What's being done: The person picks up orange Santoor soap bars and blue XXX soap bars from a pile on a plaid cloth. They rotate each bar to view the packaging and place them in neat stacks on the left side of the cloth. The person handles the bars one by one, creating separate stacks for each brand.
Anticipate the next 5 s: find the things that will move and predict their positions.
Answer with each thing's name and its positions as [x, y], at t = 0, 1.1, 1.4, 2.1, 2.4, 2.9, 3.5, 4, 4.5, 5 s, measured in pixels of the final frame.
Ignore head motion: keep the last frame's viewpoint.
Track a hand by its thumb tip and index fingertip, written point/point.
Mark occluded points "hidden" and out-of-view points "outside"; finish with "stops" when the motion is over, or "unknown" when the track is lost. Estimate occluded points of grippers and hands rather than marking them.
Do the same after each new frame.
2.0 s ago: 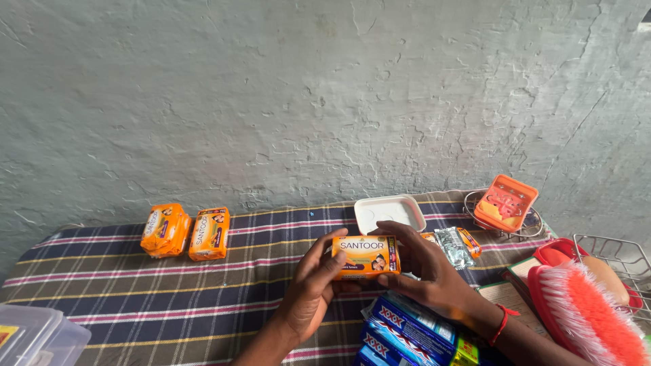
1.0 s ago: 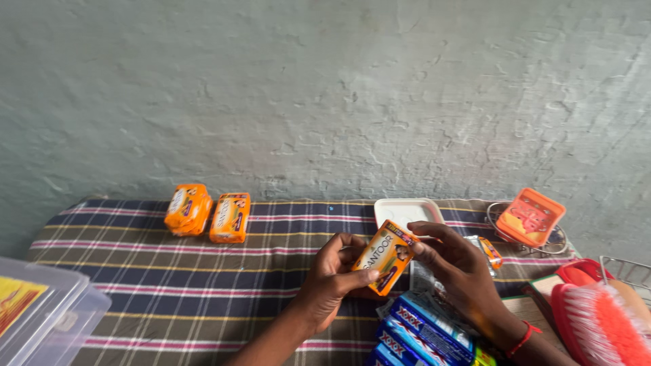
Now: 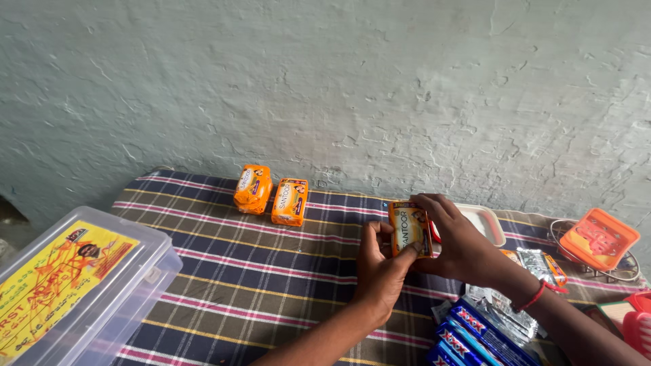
orange Santoor soap bar: [410, 229] [288, 192] stops
orange Santoor soap bar: [547, 269] [547, 269] [547, 269] [547, 269] [547, 269] [547, 269] [547, 269] [547, 269] [503, 284] [520, 263]
left hand: [416, 245]/[396, 232] [395, 222]/[408, 226] [399, 223]/[404, 225] [387, 223]/[403, 224] [388, 221]/[401, 221] [386, 223]/[397, 223] [419, 237]/[422, 240] [446, 265]/[449, 268] [448, 268]/[449, 271] [454, 270]/[454, 272]
right hand: [410, 267]/[411, 197] [284, 216]/[297, 161] [285, 218]/[296, 165] [285, 218]/[294, 166] [284, 217]/[291, 168] [282, 221]/[291, 168] [428, 234]/[420, 184] [554, 296]/[550, 246] [558, 306]/[542, 239] [563, 292]/[576, 245]

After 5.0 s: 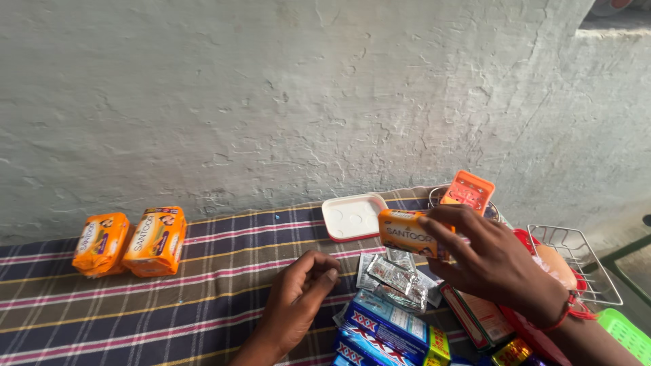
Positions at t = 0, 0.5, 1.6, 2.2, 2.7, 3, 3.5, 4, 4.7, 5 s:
orange Santoor soap bar: [412, 233] [356, 249] [340, 240] [339, 240] [336, 236] [300, 244] [214, 225] [171, 220] stops
left hand: [336, 272]/[339, 272] [289, 246]/[323, 238] [342, 285]/[319, 241] [345, 285]/[309, 240] [329, 289]/[305, 240] [266, 298]/[254, 256] [169, 274]/[141, 247] [119, 265]/[91, 244] [123, 264]/[100, 244] [127, 266]/[95, 241]
right hand: [429, 262]/[422, 219] [374, 278]/[363, 219] [365, 240]/[352, 220] [364, 240]/[356, 224] [357, 238]/[349, 221] [319, 244]/[307, 220] [207, 222]/[200, 205] [164, 217]/[161, 194] [164, 217]/[170, 200] [165, 213]/[175, 206]

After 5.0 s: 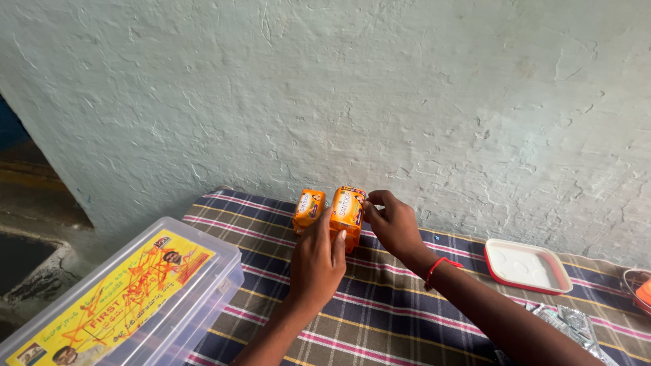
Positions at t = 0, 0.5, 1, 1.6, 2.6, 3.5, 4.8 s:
left hand: [342, 233]/[329, 206] [345, 235]/[331, 208] [346, 233]/[331, 207] [343, 234]/[329, 207] [338, 235]/[329, 206] [341, 238]/[318, 204] [538, 347]/[530, 336]
right hand: [366, 203]/[369, 199] [366, 204]/[363, 208] [370, 228]/[365, 207] [367, 224]/[361, 205] [365, 231]/[364, 208] [362, 224]/[365, 204] outside/[590, 339]

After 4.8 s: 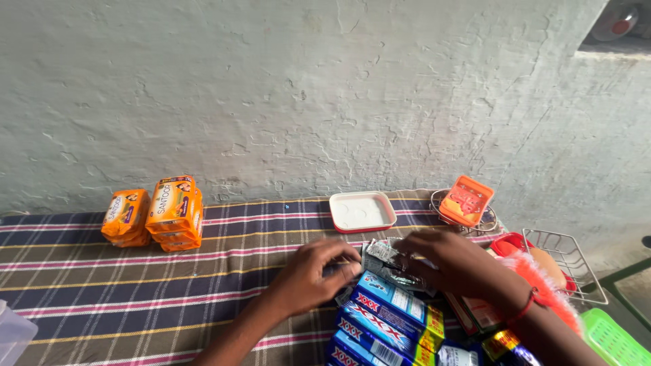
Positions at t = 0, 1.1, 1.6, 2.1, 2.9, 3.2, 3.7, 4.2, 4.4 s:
blue XXX soap bar: [397, 301] [390, 296] [395, 287] [352, 262] [318, 251] [312, 250] [304, 253] [303, 268] [311, 267]
left hand: [356, 271]/[353, 263] [357, 290]/[367, 265] [360, 278]/[359, 262] [323, 227]/[322, 237] [297, 210]/[292, 226] [290, 210]/[280, 232] [286, 210]/[282, 229] [297, 219]/[284, 246] [296, 214]/[286, 248]
right hand: [406, 266]/[396, 249] [391, 316]/[373, 262] [392, 276]/[382, 251] [391, 295]/[378, 254] [370, 296]/[359, 242] [372, 301]/[354, 248] [369, 304]/[351, 254] [368, 298]/[354, 262] [374, 295]/[358, 259]

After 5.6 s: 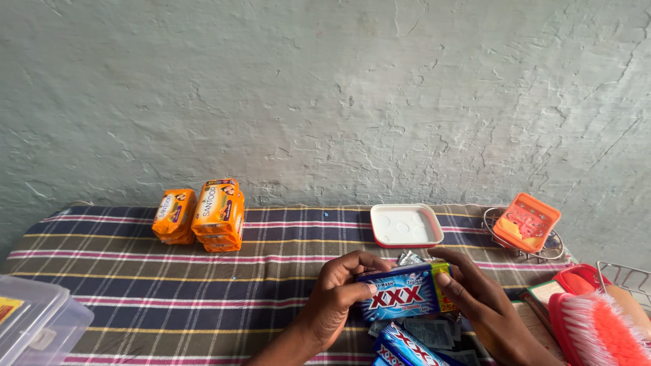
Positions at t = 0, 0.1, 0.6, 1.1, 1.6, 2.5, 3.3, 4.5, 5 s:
blue XXX soap bar: [405, 292] [405, 293] [400, 288] [402, 291] [410, 278] [420, 275] [419, 268] [278, 226] [264, 228]
left hand: [372, 292]/[386, 272] [376, 288]/[387, 272] [375, 269]/[382, 266] [374, 260]/[387, 265] [404, 305]/[381, 243] [411, 314]/[406, 267] [399, 306]/[404, 275] [396, 308]/[387, 275] [399, 309]/[387, 278]
right hand: [442, 275]/[431, 255] [442, 276]/[430, 257] [426, 311]/[424, 249] [424, 321]/[422, 251] [428, 306]/[430, 255] [454, 275]/[449, 245] [426, 327]/[442, 239] [294, 255]/[295, 218] [274, 257]/[278, 218]

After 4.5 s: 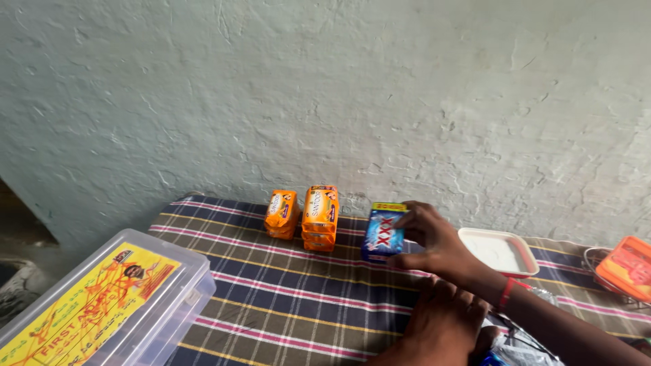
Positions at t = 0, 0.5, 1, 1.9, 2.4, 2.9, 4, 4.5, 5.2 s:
blue XXX soap bar: [386, 233] [370, 232] [370, 235] [367, 237] [368, 238] [371, 238] [393, 241] stops
blue XXX soap bar: outside outside outside outside outside outside outside [516, 334] [499, 308]
left hand: [491, 336]/[480, 301] [493, 338]/[479, 304] [491, 339]/[474, 315] [484, 338]/[471, 318] [475, 346]/[471, 338] [495, 337]/[484, 312] [474, 363]/[509, 341] [496, 331]/[494, 314] [488, 294]/[478, 283]
right hand: [396, 262]/[397, 228] [375, 261]/[378, 226] [377, 270]/[378, 230] [368, 277]/[370, 219] [370, 280]/[372, 222] [375, 283]/[373, 221] outside/[524, 364] outside/[528, 334] [556, 336]/[525, 305]

